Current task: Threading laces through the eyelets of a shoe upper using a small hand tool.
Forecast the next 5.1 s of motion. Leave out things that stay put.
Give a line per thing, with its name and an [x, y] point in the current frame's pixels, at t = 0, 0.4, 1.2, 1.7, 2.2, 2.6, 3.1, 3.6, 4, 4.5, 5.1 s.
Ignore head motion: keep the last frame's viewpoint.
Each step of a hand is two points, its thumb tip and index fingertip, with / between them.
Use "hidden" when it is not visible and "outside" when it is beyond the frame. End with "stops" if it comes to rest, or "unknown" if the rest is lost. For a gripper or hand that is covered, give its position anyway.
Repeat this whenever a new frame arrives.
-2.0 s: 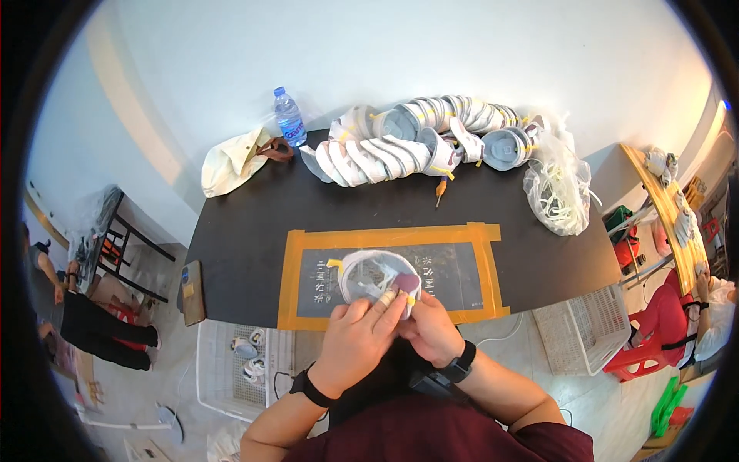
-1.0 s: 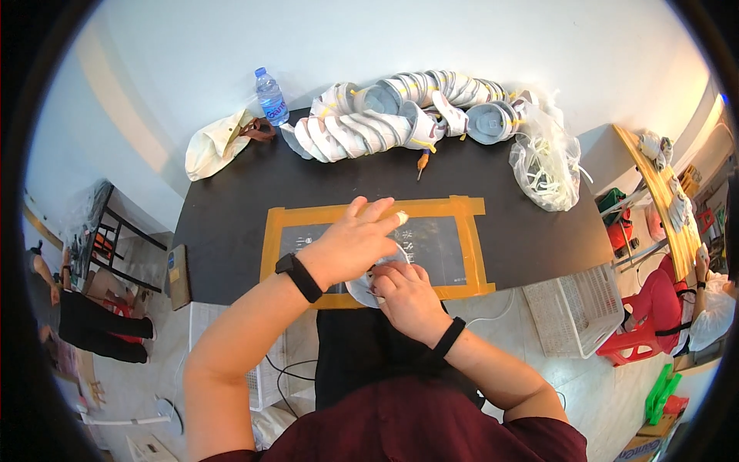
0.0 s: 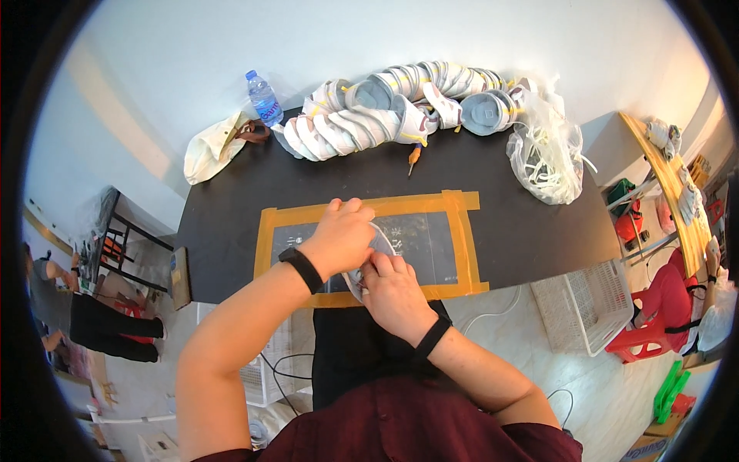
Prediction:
white and pink shoe upper: [367, 261] [366, 260] [362, 256] [355, 261] [353, 261] [352, 264] [355, 264] [358, 266] [358, 267] [363, 265] [357, 264]
left hand: [367, 250]/[364, 239] [362, 251]/[360, 247] [358, 248]/[353, 244] [348, 250]/[341, 250] [348, 250]/[337, 250] [344, 254]/[339, 254] [328, 258]/[344, 252] [347, 271]/[336, 270] [341, 269]/[339, 265] [341, 270]/[345, 261] [335, 271]/[337, 262]
right hand: [369, 291]/[365, 262] [369, 291]/[367, 263] [365, 288]/[364, 258] [364, 279]/[362, 261] [363, 282]/[355, 254] [359, 272]/[354, 260] [374, 295]/[362, 271] [375, 303]/[360, 279] [373, 303]/[354, 272] [374, 299]/[355, 271] [370, 296]/[352, 269]

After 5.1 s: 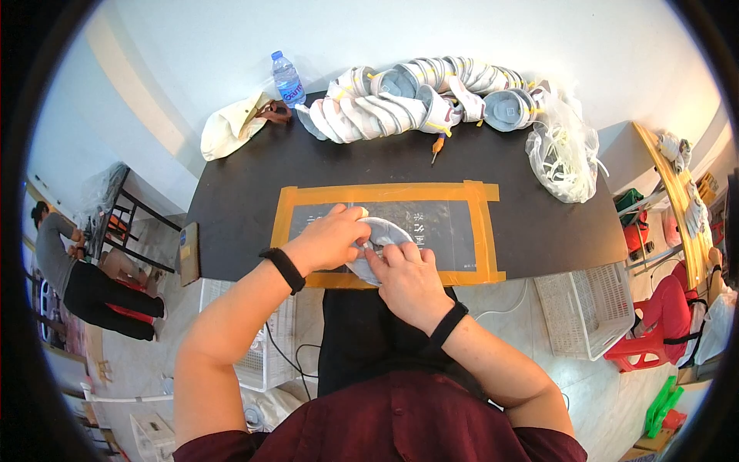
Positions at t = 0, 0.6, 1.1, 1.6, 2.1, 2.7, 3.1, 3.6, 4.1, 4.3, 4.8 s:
white and pink shoe upper: [376, 247] [371, 247] [373, 247] [373, 242] [373, 242] [370, 243] [363, 269] [388, 347] [360, 346] [349, 332] [210, 330]
left hand: [354, 253]/[357, 244] [355, 239]/[359, 235] [354, 240]/[359, 232] [351, 230]/[355, 226] [352, 229]/[354, 227] [352, 238]/[353, 235] [327, 257]/[340, 246] [350, 325]/[359, 326] [334, 309]/[349, 316] [354, 362]/[332, 316] [219, 341]/[199, 326]
right hand: [387, 281]/[371, 251] [383, 269]/[369, 248] [380, 268]/[369, 246] [376, 266]/[365, 239] [373, 265]/[364, 240] [375, 264]/[368, 243] [454, 275]/[448, 246] [402, 359]/[398, 341] [369, 354]/[353, 334] [356, 331]/[348, 316] [374, 331]/[365, 318]

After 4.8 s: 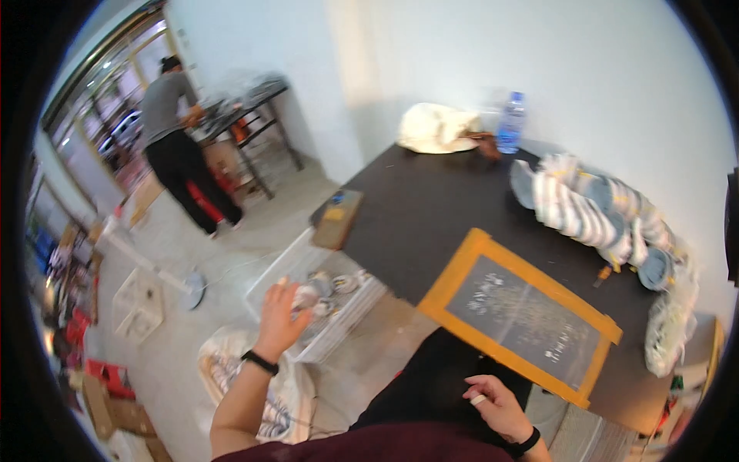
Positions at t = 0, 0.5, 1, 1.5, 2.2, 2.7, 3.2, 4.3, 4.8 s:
white and pink shoe upper: [539, 192] [539, 192] [527, 180] [525, 157] [522, 333] [517, 354] [515, 325] [518, 283] [518, 282]
white and pink shoe upper: [524, 185] [524, 185] [514, 174] [499, 149] [514, 206] stops
clear plastic bag: [670, 330] [670, 330] [670, 330] [670, 330] [670, 330] [670, 330] [670, 330] [677, 315] [645, 341]
bundle of white laces: [669, 338] [669, 338] [669, 338] [669, 338] [669, 338] [669, 338] [669, 338] [676, 318] [646, 349]
left hand: [306, 312]/[296, 287] [477, 344]/[493, 331] [485, 340]/[494, 325] [489, 342]/[497, 327] [511, 351]/[511, 329] [505, 362]/[503, 349] [517, 337]/[525, 327] [516, 290]/[525, 266] [615, 348]/[624, 346]
right hand: [471, 394]/[469, 379] [565, 344]/[563, 335] [521, 182]/[526, 177] [548, 165]/[541, 160] [577, 329]/[561, 310] [543, 356]/[560, 342] [592, 343]/[597, 329] [697, 341]/[695, 340] [620, 390]/[627, 385]

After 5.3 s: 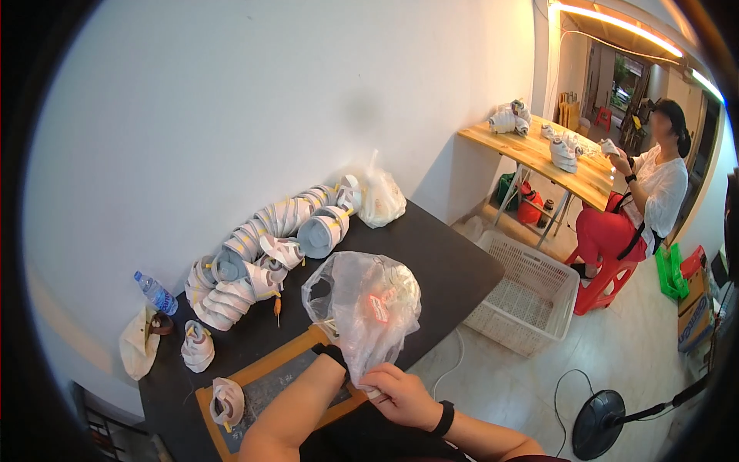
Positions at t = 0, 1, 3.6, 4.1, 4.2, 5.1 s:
clear plastic bag: [364, 312] [295, 333] [417, 230] [348, 274] [321, 276] [152, 315]
bundle of white laces: [386, 298] [311, 296] [353, 303] [352, 296] stops
left hand: [390, 324]/[394, 306] [327, 293]/[333, 273] [319, 272]/[325, 267] [304, 287]/[304, 277] [314, 309]/[312, 295] [149, 321]/[144, 310]
right hand: [365, 393]/[359, 385] [315, 437]/[294, 423] [470, 163]/[462, 166] [391, 207]/[386, 214] [342, 280]/[340, 267] [346, 398]/[344, 394]

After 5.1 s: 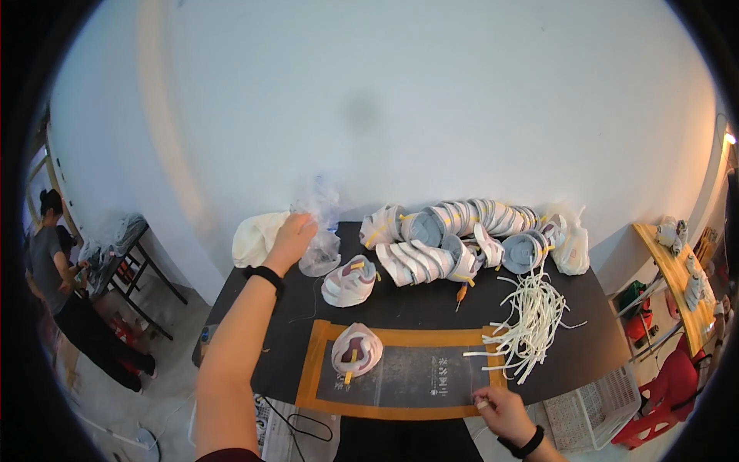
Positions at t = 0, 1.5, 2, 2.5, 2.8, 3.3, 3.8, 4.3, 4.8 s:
white and pink shoe upper: [356, 350] [356, 350] [356, 350] [374, 352] [395, 378] [421, 402] [428, 393] [415, 393] [437, 386]
clear plastic bag: [316, 225] [350, 219] stops
single white lace: hidden hidden hidden hidden hidden hidden [471, 352] [454, 351] [447, 381]
thin metal lacing tool: hidden hidden hidden hidden [413, 378] [421, 391] [431, 383] [441, 375] [452, 367]
left hand: [308, 228]/[308, 215] [342, 221]/[349, 211] [325, 332]/[326, 318] [355, 363]/[348, 348] [374, 391]/[376, 379] [388, 409]/[387, 392] [403, 394]/[412, 386] [396, 396]/[403, 388] [415, 389]/[419, 379]
right hand: [478, 402]/[476, 398] [472, 408]/[473, 400] [473, 399]/[474, 393] [433, 381]/[437, 365] [400, 386]/[420, 349] [431, 390]/[432, 366] [473, 355]/[471, 346] [453, 356]/[453, 349] [448, 385]/[449, 381]

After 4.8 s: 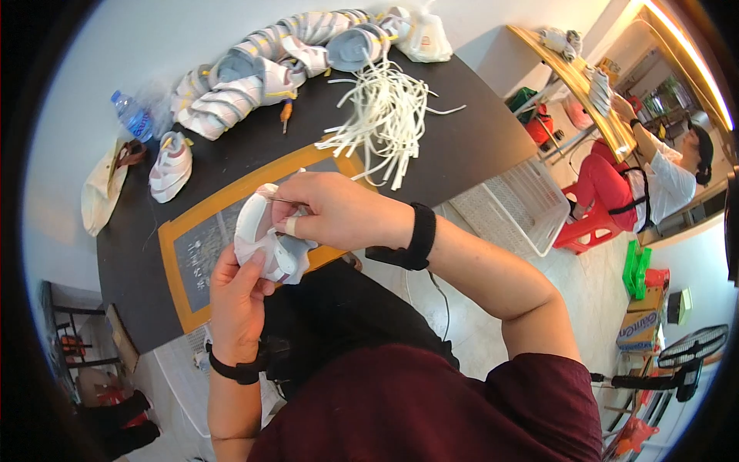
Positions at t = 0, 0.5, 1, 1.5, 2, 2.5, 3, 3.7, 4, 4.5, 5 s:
white and pink shoe upper: [269, 234] [267, 256] [250, 261] [247, 256] [248, 254] [245, 252] [235, 243] stops
single white lace: [284, 222] [290, 243] [273, 256] [268, 253] [267, 255] [267, 252] [263, 222] [263, 222] [254, 224] [262, 213] [262, 205]
thin metal lacing tool: [281, 201] [292, 218] [281, 242] [271, 239] [275, 243] [273, 243] [254, 249] [251, 247] [249, 249] [250, 252] hidden
left hand: [256, 250]/[258, 236] [261, 271]/[264, 256] [260, 277]/[256, 262] [266, 269]/[260, 259] [262, 269]/[254, 256] [263, 265]/[255, 254] [243, 252]/[238, 243] [243, 256]/[240, 248] stops
right hand: [288, 227]/[288, 221] [295, 248]/[294, 242] [281, 255]/[279, 249] [274, 253]/[276, 244] [275, 253]/[275, 247] [273, 253]/[273, 246] [264, 256]/[261, 246] [277, 251]/[257, 245] [276, 256]/[256, 245] [274, 261]/[262, 252] [279, 259]/[254, 249]

